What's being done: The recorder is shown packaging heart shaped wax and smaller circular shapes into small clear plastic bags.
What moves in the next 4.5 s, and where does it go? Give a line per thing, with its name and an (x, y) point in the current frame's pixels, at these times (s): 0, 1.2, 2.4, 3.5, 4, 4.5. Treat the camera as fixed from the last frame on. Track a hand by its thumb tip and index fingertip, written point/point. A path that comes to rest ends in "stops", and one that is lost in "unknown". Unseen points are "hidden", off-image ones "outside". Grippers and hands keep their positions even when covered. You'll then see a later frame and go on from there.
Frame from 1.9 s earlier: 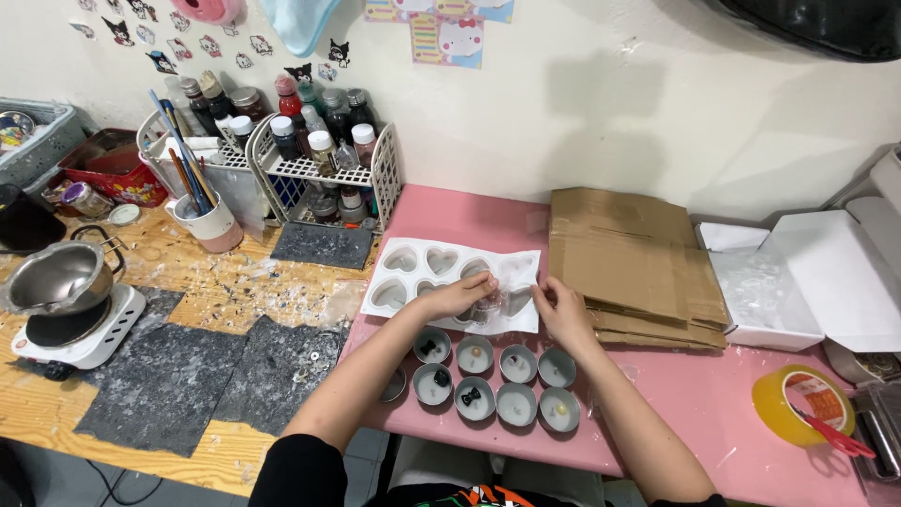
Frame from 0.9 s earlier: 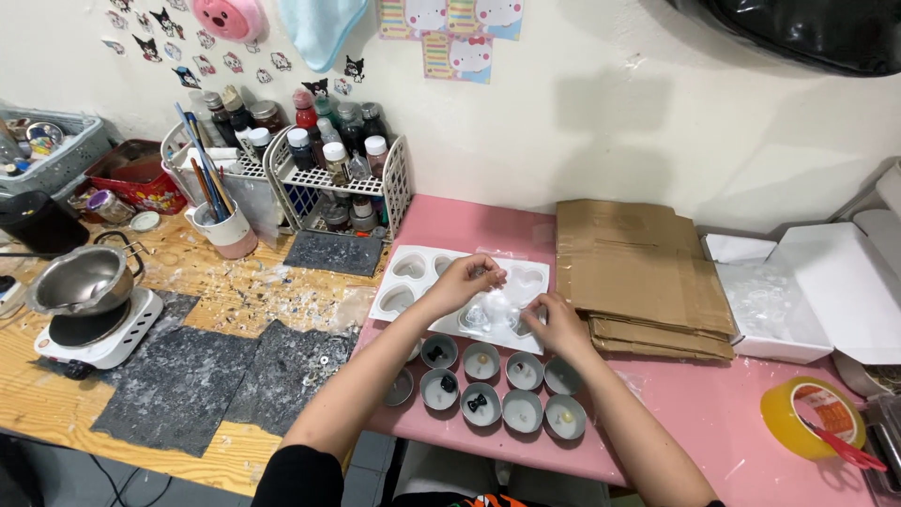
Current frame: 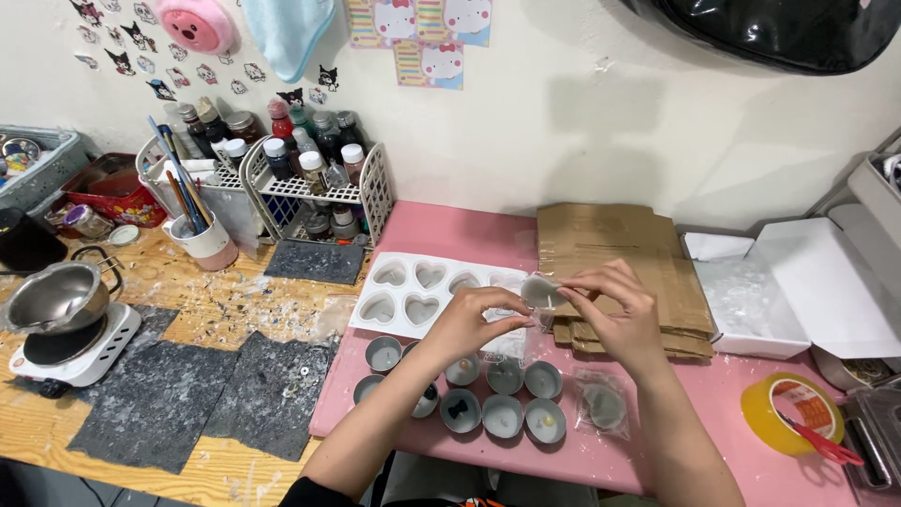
gray wax heart: (542, 292) (551, 290) (536, 309) (536, 338) (549, 348) (539, 346)
small clear plastic bag: (536, 311) (542, 311) (540, 319) (535, 335) (548, 344) (539, 342)
left hand: (529, 323)/(526, 312) (522, 302)/(530, 285) (527, 316)/(542, 285) (531, 308)/(555, 294) (532, 317)/(560, 306) (535, 321)/(560, 306)
right hand: (566, 296)/(565, 282) (578, 292)/(581, 284) (548, 313)/(537, 296) (554, 329)/(552, 315) (575, 344)/(573, 339) (563, 361)/(561, 337)

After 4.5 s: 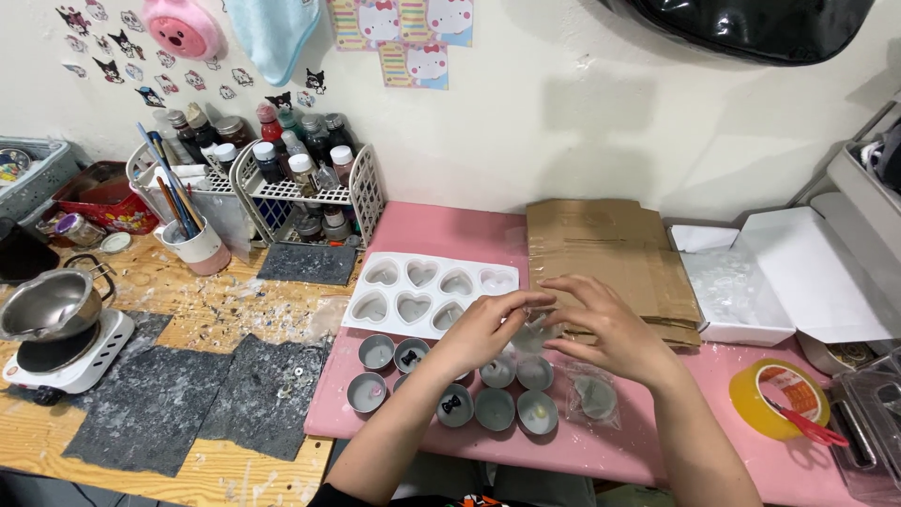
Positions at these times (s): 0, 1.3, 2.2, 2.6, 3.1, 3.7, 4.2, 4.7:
gray wax heart: (528, 337) (543, 329) (536, 328) (532, 330) (531, 337) (540, 342) stops
left hand: (524, 313)/(547, 297) (540, 320)/(553, 299) (530, 321)/(548, 300) (528, 321)/(549, 301) (529, 310)/(548, 298) (522, 307)/(508, 272) (518, 302)/(529, 295) (514, 307)/(529, 306)
right hand: (552, 351)/(549, 327) (562, 345)/(564, 328) (554, 342)/(561, 327) (552, 335)/(557, 314) (550, 341)/(543, 333) (560, 319)/(557, 314) (571, 314)/(566, 299) (580, 319)/(566, 314)

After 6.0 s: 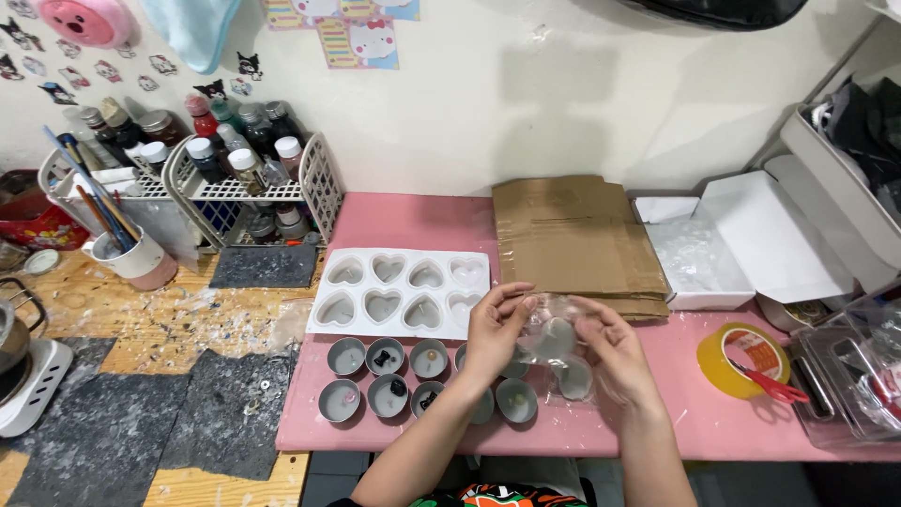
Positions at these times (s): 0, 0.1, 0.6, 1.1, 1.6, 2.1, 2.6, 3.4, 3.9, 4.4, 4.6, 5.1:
gray wax heart: (553, 339) (567, 350) (624, 382) stops
small clear plastic bag: (552, 332) (568, 340) (624, 371) stops
small clear plastic bag: hidden hidden hidden hidden hidden (697, 233) (607, 285) (521, 312) (518, 310) (495, 312) (505, 323) (474, 332)
left hand: (530, 303)/(529, 287) (553, 315)/(556, 290) (584, 425)/(586, 372) (589, 421)/(589, 369) (577, 387)/(577, 341) (570, 347)/(569, 310) (584, 290)/(563, 268) (485, 321)/(487, 296) (488, 341)/(498, 331) (496, 322)/(483, 300) (485, 322)/(476, 301) (454, 334)/(473, 291)
right hand: (582, 321)/(572, 303) (591, 348)/(587, 325) (627, 376)/(644, 352) (615, 381)/(631, 363) (666, 267)/(702, 254) (715, 252)/(716, 240) (622, 341)/(632, 313) (558, 312)/(557, 301) (537, 312)/(531, 291) (518, 320)/(517, 304) (524, 311)/(520, 296) (490, 295)/(488, 282)

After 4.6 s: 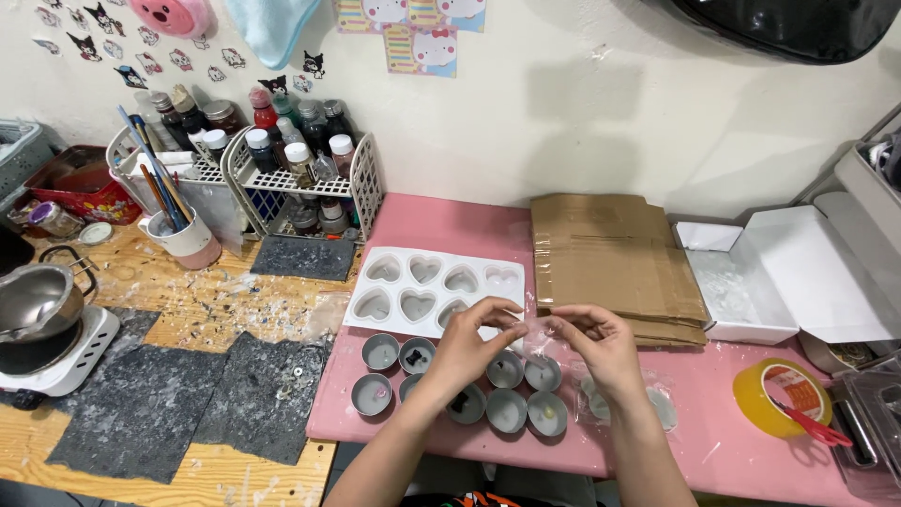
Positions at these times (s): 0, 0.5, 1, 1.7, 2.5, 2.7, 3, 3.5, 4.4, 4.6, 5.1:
small clear plastic bag: (541, 335) (509, 341) (471, 324) (444, 339) (445, 337) (453, 323) (449, 321) (489, 317) (547, 309) stops
gray wax heart: (462, 279) (462, 279) (462, 279) (462, 279) (465, 283) (467, 280) (468, 280) (529, 255) (549, 293) (546, 291) (557, 290)
left hand: (522, 332)/(515, 310) (491, 341)/(515, 300) (461, 323)/(468, 310) (452, 316)/(454, 309) (457, 313)/(457, 307) (455, 301)/(456, 299) (453, 293)/(451, 292) (482, 293)/(482, 292) (538, 311)/(533, 287) stops
right hand: (560, 325)/(557, 310) (526, 306)/(524, 293) (493, 291)/(488, 278) (467, 257)/(477, 250) (464, 278)/(461, 263) (459, 278)/(459, 272) (462, 288)/(468, 277) (545, 257)/(543, 245) (566, 293)/(564, 278) (563, 293)/(562, 274) (571, 292)/(575, 282)

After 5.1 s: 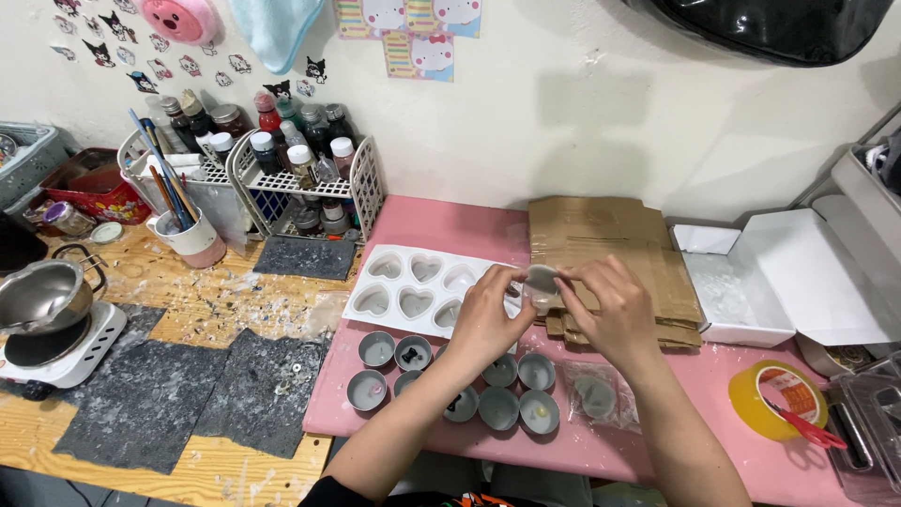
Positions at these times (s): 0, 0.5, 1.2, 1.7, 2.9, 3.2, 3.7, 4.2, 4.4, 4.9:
small clear plastic bag: (542, 301) (542, 319) (544, 317) (541, 323) (542, 335) (528, 345) (544, 339) (542, 338) (541, 339) (541, 329)
gray wax heart: (542, 280) (536, 292) (545, 295) (541, 308) (546, 322) (534, 330) (547, 323) stops
left hand: (530, 302)/(523, 276) (515, 294)/(526, 280) (521, 297)/(537, 273) (523, 298)/(546, 275) (527, 314)/(529, 305) (524, 317)/(526, 308) (523, 319)/(532, 309) (537, 309)/(530, 309) (540, 309)/(533, 294) (540, 303)/(535, 302)
right hand: (560, 285)/(563, 275) (561, 301)/(548, 269) (561, 297)/(565, 284) (556, 305)/(557, 303) (555, 303)/(554, 301) (563, 318)/(550, 315) (568, 320)/(551, 307) (555, 323)/(548, 314) (553, 331)/(543, 317) (551, 326)/(550, 311)

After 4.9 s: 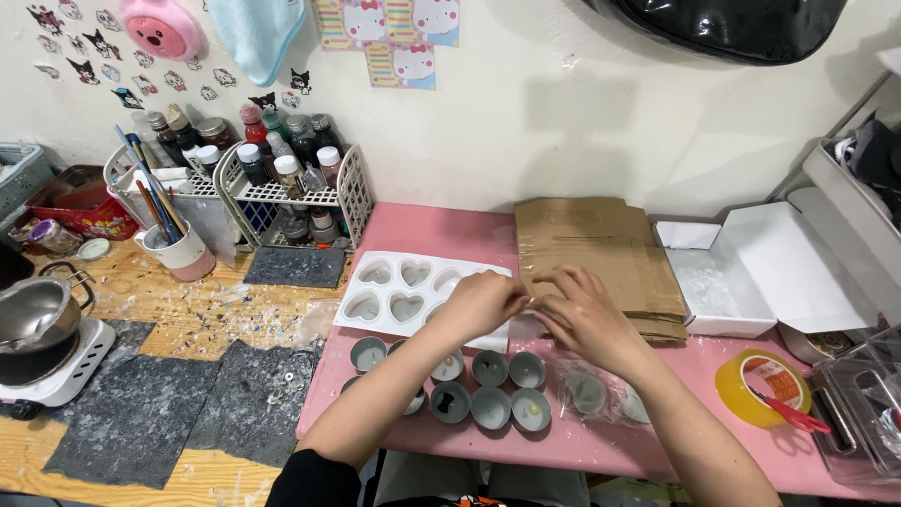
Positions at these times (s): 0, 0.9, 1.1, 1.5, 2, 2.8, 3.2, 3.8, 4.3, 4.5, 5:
small clear plastic bag: (527, 327) (526, 312) (519, 316) (521, 319) (517, 323) (525, 333) (527, 337) (518, 357) (519, 344) (521, 340) (527, 344)
gray wax heart: (527, 323) (526, 309) (519, 315) (521, 315) (519, 317) (525, 324) (527, 328) (520, 355) (520, 345) (519, 347) (527, 355)
left hand: (525, 301)/(521, 301) (520, 289)/(509, 294) (522, 289)/(520, 290) (521, 285)/(517, 289) (513, 278)/(517, 285) (522, 293)/(519, 298) (525, 296)/(522, 299) (526, 335)/(517, 323) (526, 328)/(521, 319) (520, 328)/(521, 319) (537, 303)/(536, 309)
right hand: (536, 323)/(535, 308) (541, 318)/(542, 295) (535, 320)/(533, 307) (529, 329)/(530, 302) (540, 322)/(548, 309) (543, 323)/(548, 316) (543, 327)/(544, 310) (533, 350)/(533, 334) (541, 350)/(534, 333) (543, 350)/(538, 339) (544, 338)/(539, 328)

